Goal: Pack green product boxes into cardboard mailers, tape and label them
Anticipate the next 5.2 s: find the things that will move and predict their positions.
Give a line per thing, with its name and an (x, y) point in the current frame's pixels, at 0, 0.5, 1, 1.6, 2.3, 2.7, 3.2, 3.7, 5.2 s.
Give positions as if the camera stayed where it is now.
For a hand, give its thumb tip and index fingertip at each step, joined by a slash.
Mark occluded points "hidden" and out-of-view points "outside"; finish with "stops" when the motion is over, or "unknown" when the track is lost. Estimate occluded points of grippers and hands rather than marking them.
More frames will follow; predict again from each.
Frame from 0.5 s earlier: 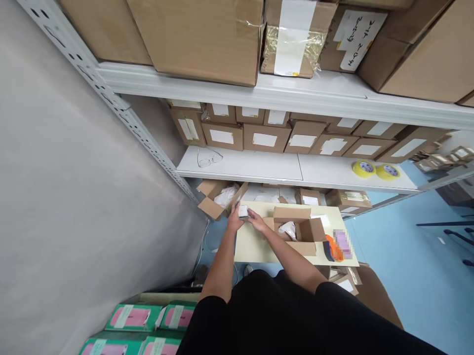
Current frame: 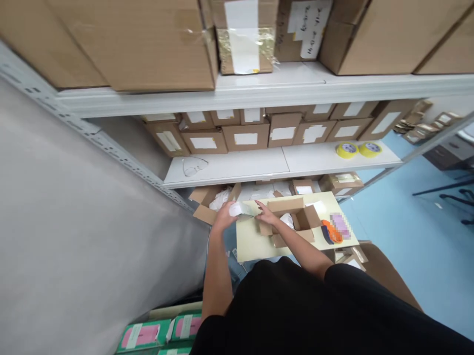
small brown cardboard mailer: (289, 221) (289, 221) (292, 221) (300, 219) (294, 313) outside outside hidden outside
green product box: (243, 208) (282, 208) (288, 224) (292, 226) (285, 300) outside outside hidden outside
left hand: (237, 218)/(235, 204) (274, 217)/(269, 204) (280, 235)/(278, 221) (291, 240)/(292, 237) (300, 348)/(300, 341) outside outside unknown
right hand: (255, 218)/(253, 201) (297, 216)/(297, 201) (312, 219)/(314, 204) (319, 227)/(313, 215) (300, 302)/(288, 298) outside outside outside outside

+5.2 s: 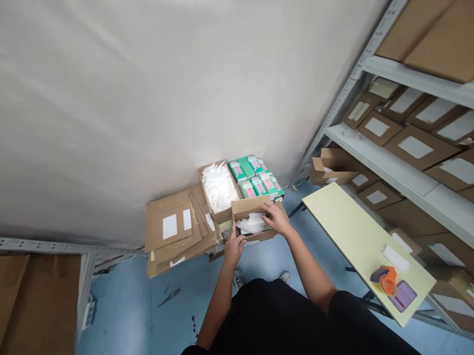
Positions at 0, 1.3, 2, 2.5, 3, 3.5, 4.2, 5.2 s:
small brown cardboard mailer: (254, 219) (368, 214) (358, 215) (356, 214) (360, 214) (357, 215) (354, 216) (353, 223)
green product box: (256, 227) (367, 222) (362, 222) hidden hidden hidden hidden hidden
white padding piece: (253, 223) (363, 214) (357, 214) (356, 214) (361, 214) (361, 215) hidden hidden
orange and blue tape dispenser: (384, 279) (384, 279) (384, 279) (384, 279) (384, 279) (384, 279) (376, 265) (389, 257)
left hand: (244, 241)/(246, 242) (343, 212)/(344, 214) (340, 208)/(345, 201) (332, 213)/(341, 209) (345, 204)/(354, 197) (354, 201)/(362, 200) (342, 212)/(348, 207) (342, 220)/(346, 213)
right hand: (263, 218)/(259, 208) (383, 234)/(394, 227) (373, 241)/(385, 251) (345, 226)/(358, 227) (366, 234)/(368, 241) (361, 236)/(371, 246) (384, 262)/(390, 265) (396, 258)/(400, 260)

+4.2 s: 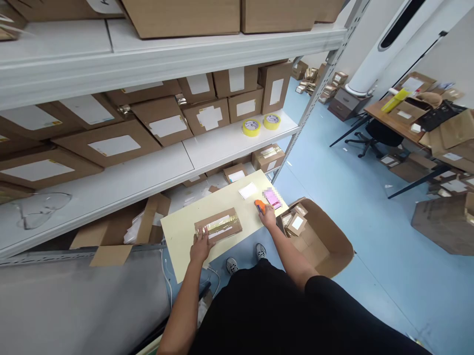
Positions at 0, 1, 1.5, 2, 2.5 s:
orange and blue tape dispenser: (261, 207) (256, 199) (235, 220) (240, 221) (241, 222)
left hand: (213, 241)/(208, 228) (223, 240)/(214, 228) (227, 241)/(216, 228) (225, 220)/(227, 217) (236, 218)/(238, 221)
right hand: (261, 213)/(262, 207) (258, 209)/(259, 202) (236, 231)/(235, 220) (240, 233)/(238, 222) (243, 233)/(241, 224)

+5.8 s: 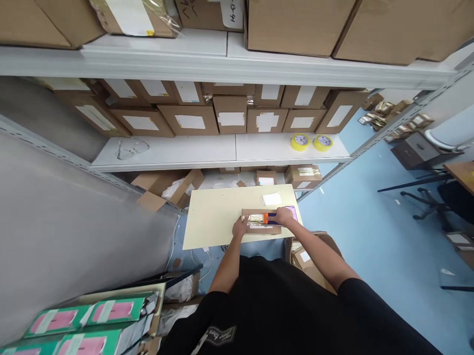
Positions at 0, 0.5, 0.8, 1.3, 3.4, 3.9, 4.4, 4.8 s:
small brown cardboard mailer: (260, 221) (246, 220) (237, 220) (239, 218) (242, 218) (235, 219) (228, 219) (230, 218)
orange and blue tape dispenser: (270, 218) (281, 218) (245, 214) (245, 212) (271, 215) (219, 213) (261, 212) (250, 213)
right hand: (268, 219)/(277, 215) (278, 218)/(289, 221) (241, 215)/(253, 211) (244, 214)/(254, 212) (272, 214)/(280, 215) (217, 216)/(227, 209) (259, 213)/(267, 209) (250, 212)/(254, 207)

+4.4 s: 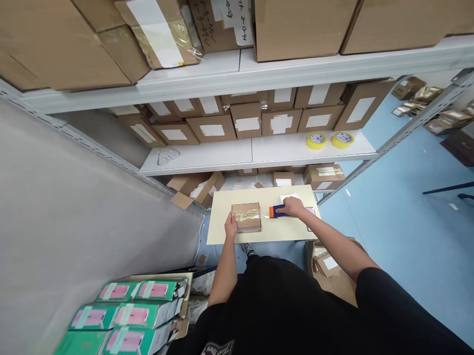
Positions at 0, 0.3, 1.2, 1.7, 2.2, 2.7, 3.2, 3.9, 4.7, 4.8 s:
small brown cardboard mailer: (247, 217) (248, 217) (247, 215) (259, 207) stops
orange and blue tape dispenser: (277, 211) (267, 211) (297, 219) stops
left hand: (233, 214)/(234, 211) (235, 212)/(237, 210) (236, 211)/(236, 210) (246, 209)/(246, 203) (251, 217)/(249, 215) (277, 197)/(277, 191) (283, 199)/(283, 192) (292, 195)/(290, 193) (295, 188)/(295, 186) (292, 191)/(293, 191)
right hand: (275, 211)/(283, 207) (266, 210)/(270, 206) (279, 218)/(278, 217) (278, 203)/(269, 206) (279, 214)/(277, 213) (293, 200)/(293, 197) (291, 202)/(292, 197) (298, 195)/(301, 195) (314, 199)/(317, 200) (307, 198)/(309, 198)

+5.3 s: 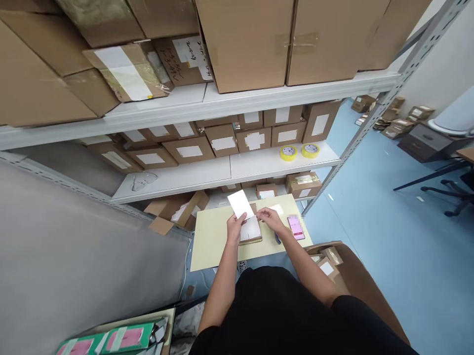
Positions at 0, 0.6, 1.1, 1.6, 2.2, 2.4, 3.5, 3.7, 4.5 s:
white adhesive label: (240, 204) (242, 204) (240, 204) (240, 204) (242, 206) (247, 215) (247, 215) (212, 207) (131, 254)
left hand: (246, 212)/(246, 212) (248, 213)/(248, 212) (247, 214)/(246, 212) (247, 214)/(246, 212) (249, 214)/(242, 210) (254, 217)/(250, 214) (240, 213)/(241, 215) (206, 212)/(209, 215) (124, 257)/(134, 256)

